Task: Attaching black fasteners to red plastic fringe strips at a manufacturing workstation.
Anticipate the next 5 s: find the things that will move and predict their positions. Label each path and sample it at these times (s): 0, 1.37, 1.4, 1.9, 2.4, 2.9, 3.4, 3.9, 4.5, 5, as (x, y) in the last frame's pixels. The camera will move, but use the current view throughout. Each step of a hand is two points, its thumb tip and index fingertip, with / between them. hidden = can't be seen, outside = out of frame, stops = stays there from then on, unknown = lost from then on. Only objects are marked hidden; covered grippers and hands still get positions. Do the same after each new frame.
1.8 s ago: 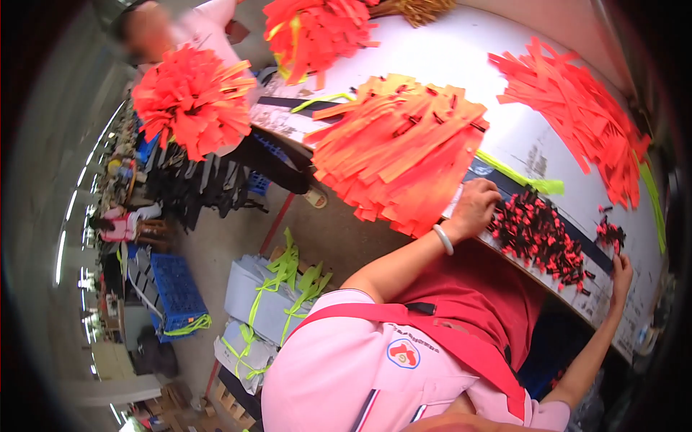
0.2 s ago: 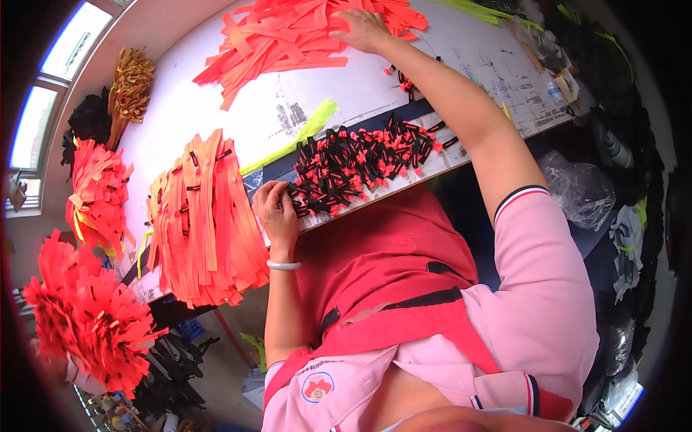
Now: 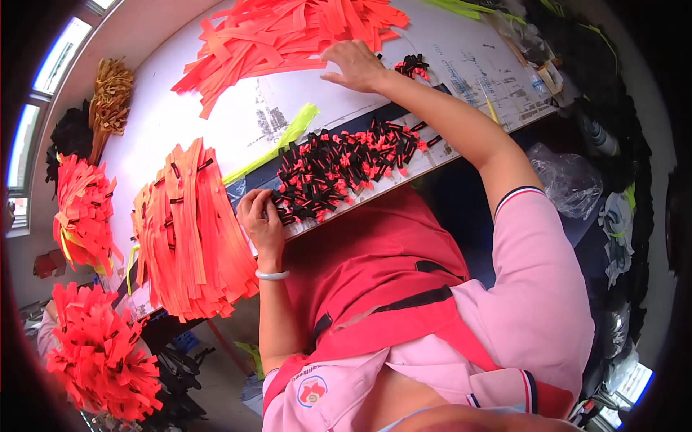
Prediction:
small cluster of black and red fasteners: (412, 68) (498, 66) (497, 67) (510, 68) stops
large pile of black and red fasteners: (344, 167) (344, 167) (344, 167) (344, 167) (342, 157) (362, 130) (365, 126) (369, 139) (359, 145) (359, 145)
left hand: (270, 200)/(270, 193) (258, 207)/(259, 201) (258, 208)/(259, 202) (274, 199)/(239, 183) (355, 185)/(318, 142) (373, 138)/(348, 112) (384, 160)/(346, 118) (289, 201)/(281, 191) (289, 197)/(286, 192) (286, 193)/(283, 186)
right hand: (323, 73)/(322, 55) (492, 49)/(494, 47) (492, 49)/(494, 48) (423, 120)/(423, 84) (360, 180)/(350, 134) (372, 131)/(368, 107) (380, 121)/(377, 98) (344, 166)/(335, 148) (276, 162)/(270, 154) (280, 183)/(270, 183)

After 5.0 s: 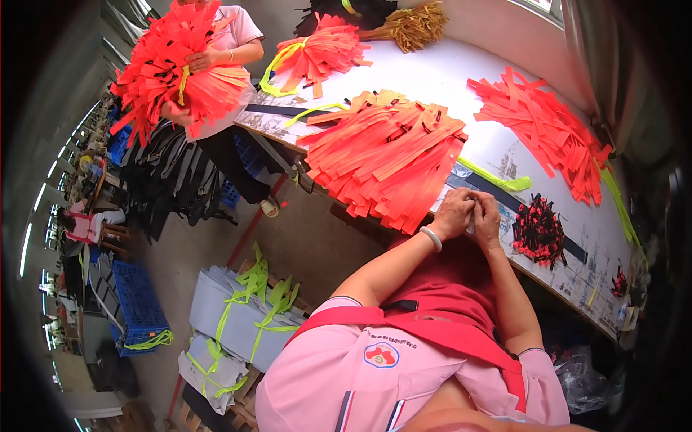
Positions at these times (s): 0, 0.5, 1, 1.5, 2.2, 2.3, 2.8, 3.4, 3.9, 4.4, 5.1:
left hand: (472, 209)/(474, 204) (472, 214)/(472, 208) (469, 214)/(470, 207) (470, 214)/(471, 207) (471, 211)/(472, 206) (471, 213)/(471, 209) (462, 197)/(466, 191) (465, 207)/(468, 201) (466, 206)/(468, 200) (466, 208)/(468, 201) (459, 208)/(463, 200)
right hand: (477, 201)/(473, 194) (478, 205)/(474, 197) (475, 207)/(472, 197) (476, 206)/(472, 197) (478, 203)/(474, 194) (477, 205)/(473, 197) (468, 207)/(467, 202) (471, 208)/(471, 205) (471, 209)/(471, 204) (471, 209)/(471, 205) (465, 209)/(465, 205)

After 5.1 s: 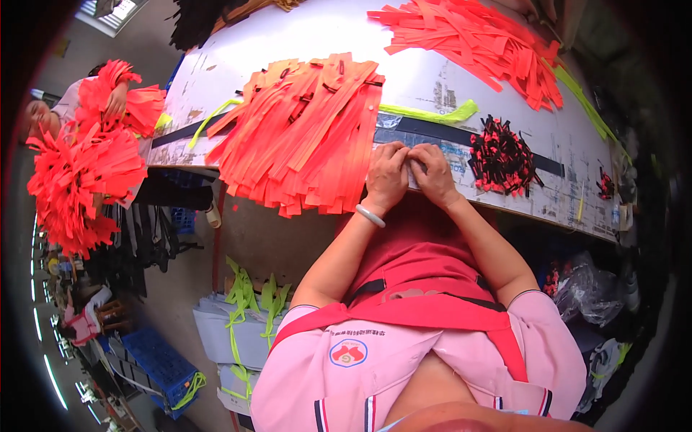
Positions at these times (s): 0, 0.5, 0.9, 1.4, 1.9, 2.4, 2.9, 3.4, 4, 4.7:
loose heap of plain red strips: (476, 43) (476, 43) (476, 43) (476, 43) (476, 43) (460, 45) (458, 46) (442, 42) (524, 124) (524, 124)
bunch of plain red strips: hidden hidden hidden hidden hidden hidden hidden (441, 42) (436, 50) (475, 16)
left hand: (405, 161)/(408, 151) (414, 163)/(415, 153) (409, 163)/(414, 151) (414, 169)/(417, 162) (417, 179)/(424, 168) (419, 179)/(425, 170) (422, 181)/(430, 171) (418, 180)/(425, 172) (421, 178)/(427, 169) (408, 161)/(410, 144)
right hand: (413, 160)/(412, 155) (421, 162)/(419, 156) (417, 166)/(416, 159) (452, 105)/(449, 87) (460, 30)/(474, 10) (458, 47)/(478, 32) (466, 29)/(482, 19) (439, 32)/(449, 21) (432, 43)/(444, 37) outside

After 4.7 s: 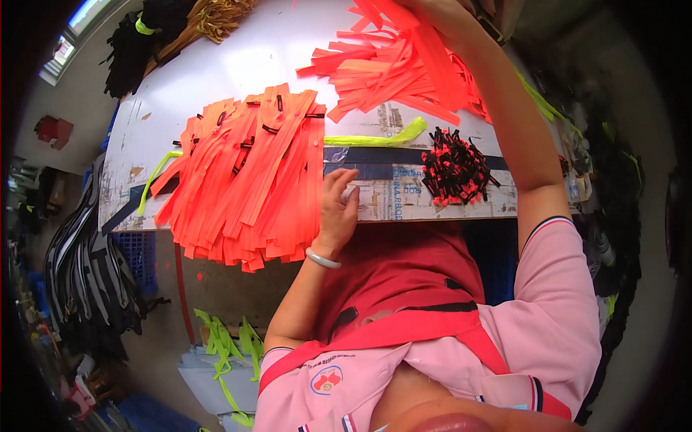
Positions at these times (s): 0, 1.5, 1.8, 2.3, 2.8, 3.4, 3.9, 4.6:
bunch of plain red strips: (411, 30) (307, 219) (272, 243) (353, 223) (367, 224) (359, 238) (378, 221) (459, 226)
left hand: (357, 191)/(356, 174) (228, 193)/(244, 187) (185, 215)/(195, 213) (354, 206)/(359, 198) (380, 225)/(378, 222) (360, 220)/(363, 223) (380, 238)/(385, 232) (343, 221)/(351, 211)
right hand: outside (393, 241)/(382, 233) (425, 218)/(415, 221) (383, 253)/(382, 240) (369, 213)/(359, 204) (370, 236)/(362, 229) (375, 203)/(381, 212) (507, 170)/(505, 171)

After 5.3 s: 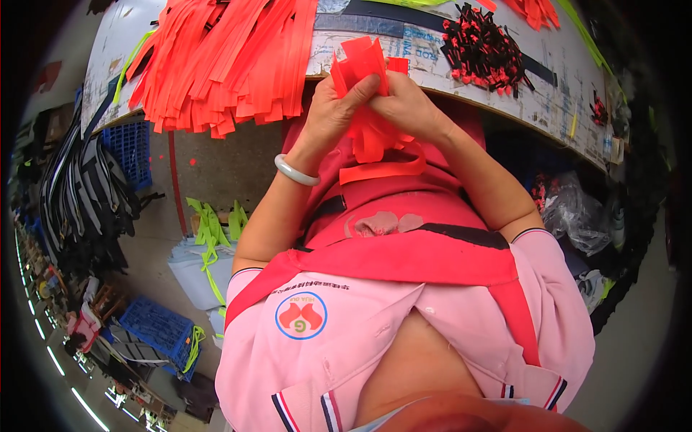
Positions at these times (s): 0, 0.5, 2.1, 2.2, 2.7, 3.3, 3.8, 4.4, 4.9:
bunch of plain red strips: (368, 108) (373, 113) (371, 135) (363, 109) (305, 47) (344, 80) (338, 82) (331, 82) (287, 88)
left hand: (369, 75)/(379, 66) (385, 92)/(391, 76) (383, 86)/(387, 74) (380, 45)/(389, 47) outside/(360, 7) (362, 63)/(376, 73) (356, 69)/(369, 77) (344, 59)/(359, 64) (291, 55)/(311, 51)
right hand: (358, 87)/(353, 87) (358, 114)/(354, 98) (358, 123)/(330, 69) (361, 89)/(348, 17) (349, 107)/(345, 96) outside outside outside (547, 72)/(561, 64)

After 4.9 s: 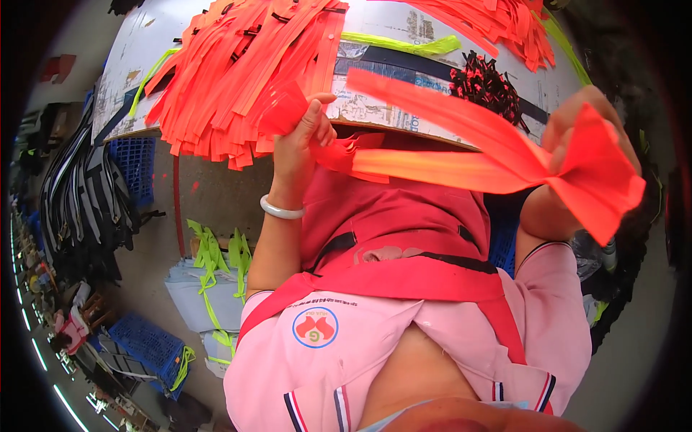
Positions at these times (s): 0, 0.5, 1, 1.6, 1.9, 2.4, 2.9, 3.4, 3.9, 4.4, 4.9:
bunch of plain red strips: (308, 132) (345, 147) (348, 132) (371, 152) (371, 146) (377, 150) (375, 151) (381, 151) (356, 145) (364, 155) (366, 151)
left hand: (314, 101)/(332, 98) (338, 113)/(350, 106) (368, 119)/(369, 125) (398, 155)/(393, 144) (394, 149)/(392, 144) (399, 150)/(393, 149) (400, 151)/(393, 153) (402, 154)/(400, 154) (379, 138)/(382, 129) (380, 150)/(378, 147) (380, 145)/(385, 146)
right hand: (539, 144)/(551, 137) (356, 133)/(359, 75) (394, 178)/(383, 151) (389, 137)/(378, 111) (393, 141)/(383, 126) (395, 138)/(390, 120) (394, 136)/(389, 122) (396, 144)/(396, 135) (394, 142)/(389, 142) (384, 153)/(387, 152) (436, 136)/(443, 127)

